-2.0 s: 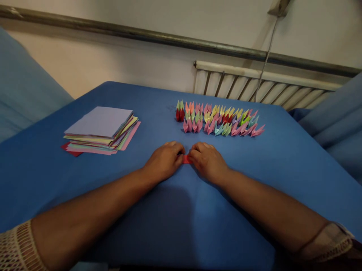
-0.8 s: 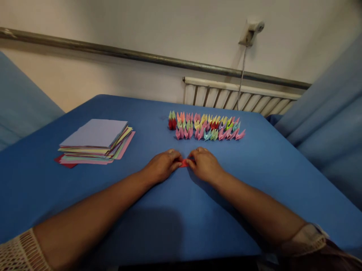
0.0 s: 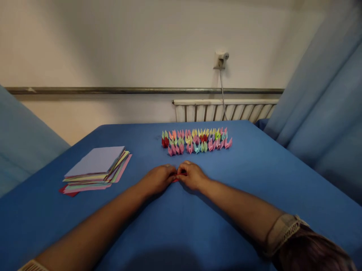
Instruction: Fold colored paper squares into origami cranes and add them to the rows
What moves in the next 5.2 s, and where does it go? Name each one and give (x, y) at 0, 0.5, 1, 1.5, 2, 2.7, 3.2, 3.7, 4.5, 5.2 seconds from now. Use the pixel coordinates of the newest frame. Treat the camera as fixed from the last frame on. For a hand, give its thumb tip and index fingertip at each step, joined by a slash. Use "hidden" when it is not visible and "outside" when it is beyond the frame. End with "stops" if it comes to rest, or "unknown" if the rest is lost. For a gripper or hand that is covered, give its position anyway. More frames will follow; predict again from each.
red origami paper crane: (176, 178) (177, 172) (178, 170) (177, 173) (176, 177) (177, 178) (179, 169) (179, 169) (177, 166) (179, 173)
left hand: (177, 177)/(177, 179) (180, 167)/(178, 172) (177, 166)/(176, 171) (177, 165)/(176, 169) (172, 161)/(172, 165) (173, 160)/(174, 165) (177, 166)/(172, 165) (178, 168)/(179, 164) (178, 166)/(177, 165) (179, 166)/(176, 168)
right hand: (177, 177)/(179, 176) (177, 166)/(181, 166) (175, 169)/(181, 171) (175, 171)/(181, 175) (174, 176)/(180, 179) (175, 175)/(180, 178) (178, 165)/(183, 172) (181, 166)/(181, 166) (179, 169)/(180, 164) (179, 166)/(183, 170)

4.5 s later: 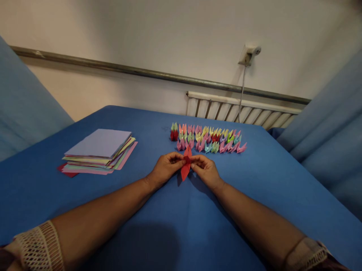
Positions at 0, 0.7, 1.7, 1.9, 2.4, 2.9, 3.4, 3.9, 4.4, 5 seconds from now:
right hand: (189, 165)/(189, 160) (189, 163)/(192, 168) (193, 159)/(193, 167) (192, 161)/(191, 166) (191, 166)/(185, 164) (190, 162)/(194, 160) (192, 162)/(190, 161) (188, 164)/(194, 163) (189, 163)/(193, 167) (193, 159)/(193, 166)

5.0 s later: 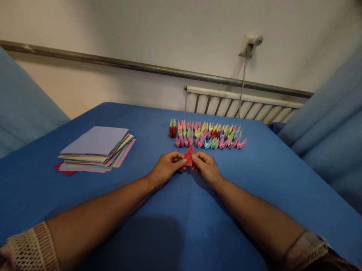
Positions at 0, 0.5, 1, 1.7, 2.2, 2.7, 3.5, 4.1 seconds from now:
right hand: (192, 155)/(192, 163) (190, 157)/(189, 160) (187, 161)/(190, 159) (193, 157)/(192, 160) (191, 158)/(191, 162) (189, 160)/(190, 161) (185, 164)/(188, 163) (189, 160)/(190, 160)

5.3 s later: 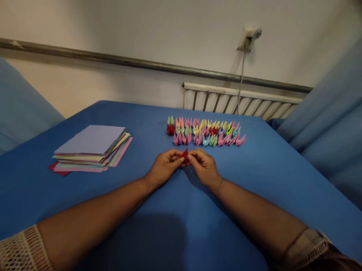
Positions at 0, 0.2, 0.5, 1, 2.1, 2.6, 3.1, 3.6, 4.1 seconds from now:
left hand: (187, 160)/(186, 158) (187, 160)/(186, 158) (187, 159)/(185, 158) (187, 159)/(185, 158) (187, 158)/(182, 158) (181, 152)/(181, 154) (184, 159)/(181, 157) (180, 154)/(178, 156) (188, 160)/(186, 153)
right hand: (189, 157)/(186, 159) (190, 156)/(187, 158) (189, 156)/(187, 159) (190, 155)/(189, 158) (180, 164)/(182, 168) (182, 163)/(182, 168) (181, 165)/(181, 169) (182, 163)/(182, 167) (183, 161)/(183, 167)

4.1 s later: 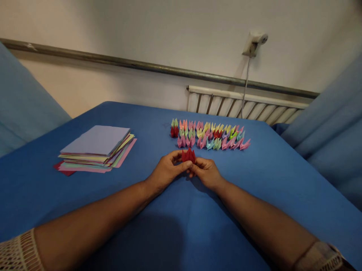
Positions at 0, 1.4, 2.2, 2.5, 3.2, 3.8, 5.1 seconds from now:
red origami paper crane: (188, 157) (187, 161) stops
left hand: (192, 163)/(190, 156) (193, 165)/(191, 168) (193, 164)/(191, 166) (193, 163)/(191, 164) (192, 161)/(191, 161) (192, 159)/(190, 162) (190, 158)/(187, 159)
right hand: (187, 164)/(187, 170) (195, 164)/(190, 159) (195, 164)/(190, 163) (194, 164)/(190, 164) (195, 163)/(192, 164) (195, 163)/(192, 165) (191, 166)/(189, 166)

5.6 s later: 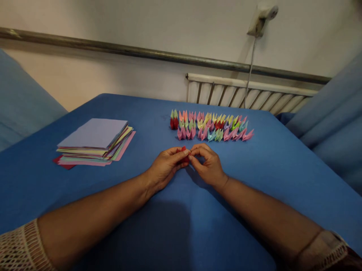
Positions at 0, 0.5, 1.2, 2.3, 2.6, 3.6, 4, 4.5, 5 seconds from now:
left hand: (190, 152)/(188, 153) (190, 152)/(187, 153) (190, 152)/(188, 153) (190, 153)/(187, 152) (190, 154)/(186, 151) (189, 155)/(189, 152) (187, 155)/(186, 154) (182, 155)/(181, 156) (178, 157)/(178, 158)
right hand: (192, 157)/(190, 158) (193, 155)/(191, 156) (190, 158)/(189, 158) (193, 152)/(196, 150) (188, 157)/(192, 154) (193, 156)/(191, 155) (192, 156)/(192, 157) (198, 157)/(196, 158) (198, 157)/(197, 159)

